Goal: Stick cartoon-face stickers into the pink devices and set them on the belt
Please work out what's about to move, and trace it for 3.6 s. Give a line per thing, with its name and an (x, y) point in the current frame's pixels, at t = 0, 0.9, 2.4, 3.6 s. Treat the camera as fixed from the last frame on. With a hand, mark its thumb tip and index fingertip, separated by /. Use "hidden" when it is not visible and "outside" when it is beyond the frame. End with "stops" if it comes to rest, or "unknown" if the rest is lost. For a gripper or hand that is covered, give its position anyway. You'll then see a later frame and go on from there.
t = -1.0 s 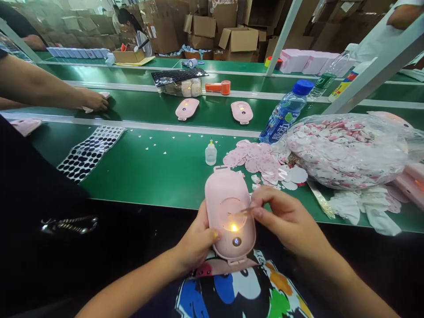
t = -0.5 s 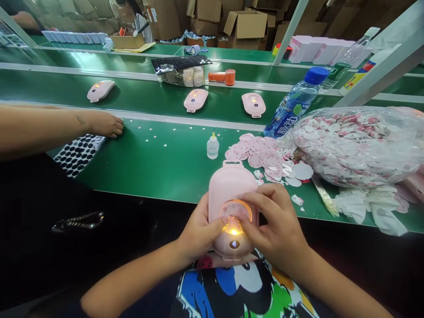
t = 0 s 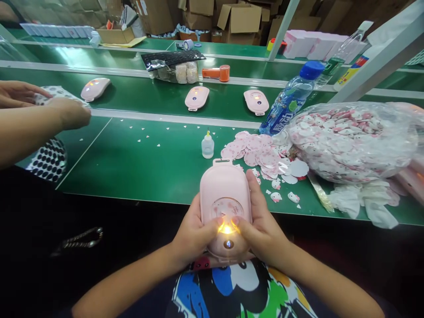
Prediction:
pink oval device with light: (226, 210) (204, 197) (203, 197) (207, 201)
small glue bottle with yellow tip: (207, 147) (207, 147) (253, 224) (260, 227)
round pink patterned sticker: (227, 211) (205, 197) (207, 215) (207, 223)
left hand: (226, 214)/(216, 193) (205, 203)/(192, 186) (205, 224)/(189, 191) (213, 232)/(200, 193)
right hand: (234, 217)/(251, 174) (212, 162)/(217, 137) (259, 229)/(252, 216) (265, 229)/(255, 224)

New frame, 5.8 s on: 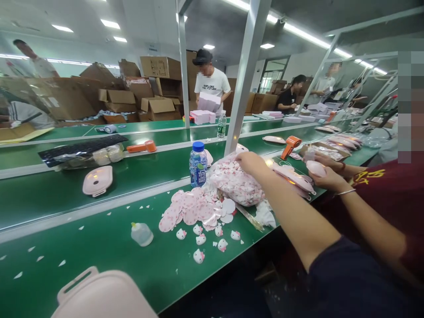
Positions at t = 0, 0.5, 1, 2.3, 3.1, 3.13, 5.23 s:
pink oval device with light: hidden hidden outside (191, 305) (187, 302) (187, 302) (180, 166)
white cat-face sticker: hidden hidden (210, 248) outside outside outside hidden
right hand: (229, 169)/(228, 164) (227, 168)/(226, 164) (209, 235)/(205, 235) outside/(179, 289) outside/(183, 263) outside/(182, 262) (206, 253)/(197, 247)

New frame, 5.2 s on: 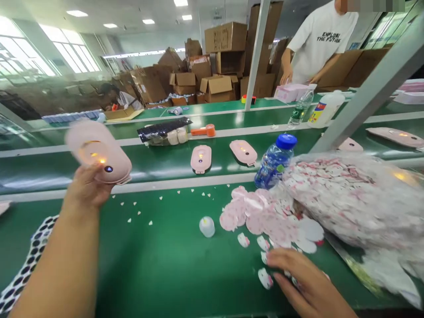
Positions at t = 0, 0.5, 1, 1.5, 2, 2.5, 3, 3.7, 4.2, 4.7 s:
pink oval device with light: (98, 152) outside outside outside outside outside outside outside outside outside
small glue bottle with yellow tip: (207, 226) (207, 226) (207, 226) (207, 226) (207, 226) (207, 226) (217, 228) outside outside outside
left hand: (113, 155)/(114, 153) outside/(176, 290) outside/(232, 289) outside/(228, 285) outside/(231, 290) outside/(199, 295) outside/(185, 293) outside/(188, 317) outside outside
right hand: (279, 277)/(267, 263) (261, 216)/(257, 219) outside outside/(247, 286) outside outside (217, 236)/(213, 222) outside outside outside

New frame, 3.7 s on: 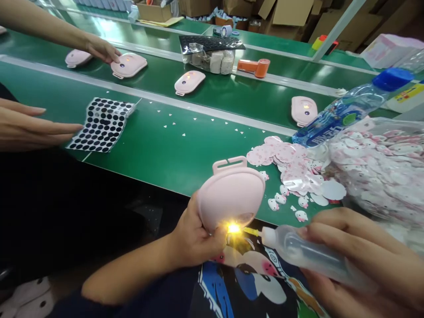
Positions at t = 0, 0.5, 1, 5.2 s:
small glue bottle with yellow tip: (311, 254) (310, 257) (313, 259) (234, 145)
right hand: (311, 258)/(299, 243) (308, 260)/(296, 245) (314, 266)/(304, 249) (390, 155)/(392, 147)

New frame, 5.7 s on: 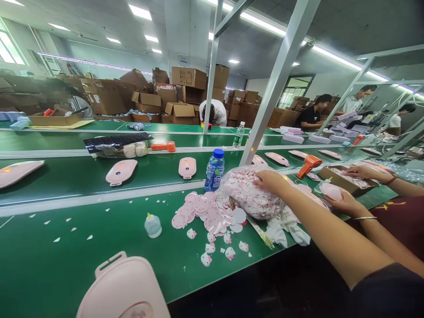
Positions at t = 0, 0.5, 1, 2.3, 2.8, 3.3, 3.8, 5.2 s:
pink oval device with light: hidden (148, 307) (150, 314) (166, 304) outside outside outside (170, 307)
round pink patterned sticker: hidden (151, 310) (153, 316) (174, 316) (172, 317) outside outside (176, 313)
right hand: (254, 181)/(254, 177) (236, 198)/(234, 189) (258, 181)/(255, 176) outside outside outside outside outside

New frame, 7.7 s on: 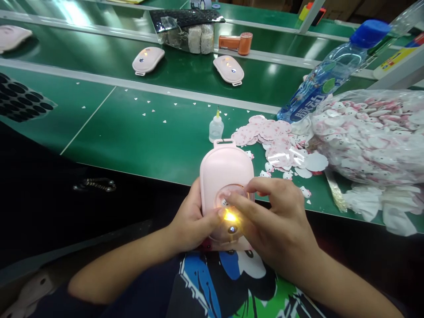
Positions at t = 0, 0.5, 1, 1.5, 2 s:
round pink patterned sticker: (231, 199) (231, 202) (230, 205) stops
left hand: (224, 208)/(219, 177) (225, 210)/(217, 178) (228, 214)/(219, 181) (225, 213)/(215, 177) (225, 216)/(214, 178)
right hand: (242, 206)/(231, 197) (239, 211)/(235, 202) (244, 211)/(236, 209) (243, 213)/(266, 162) (240, 214)/(262, 161)

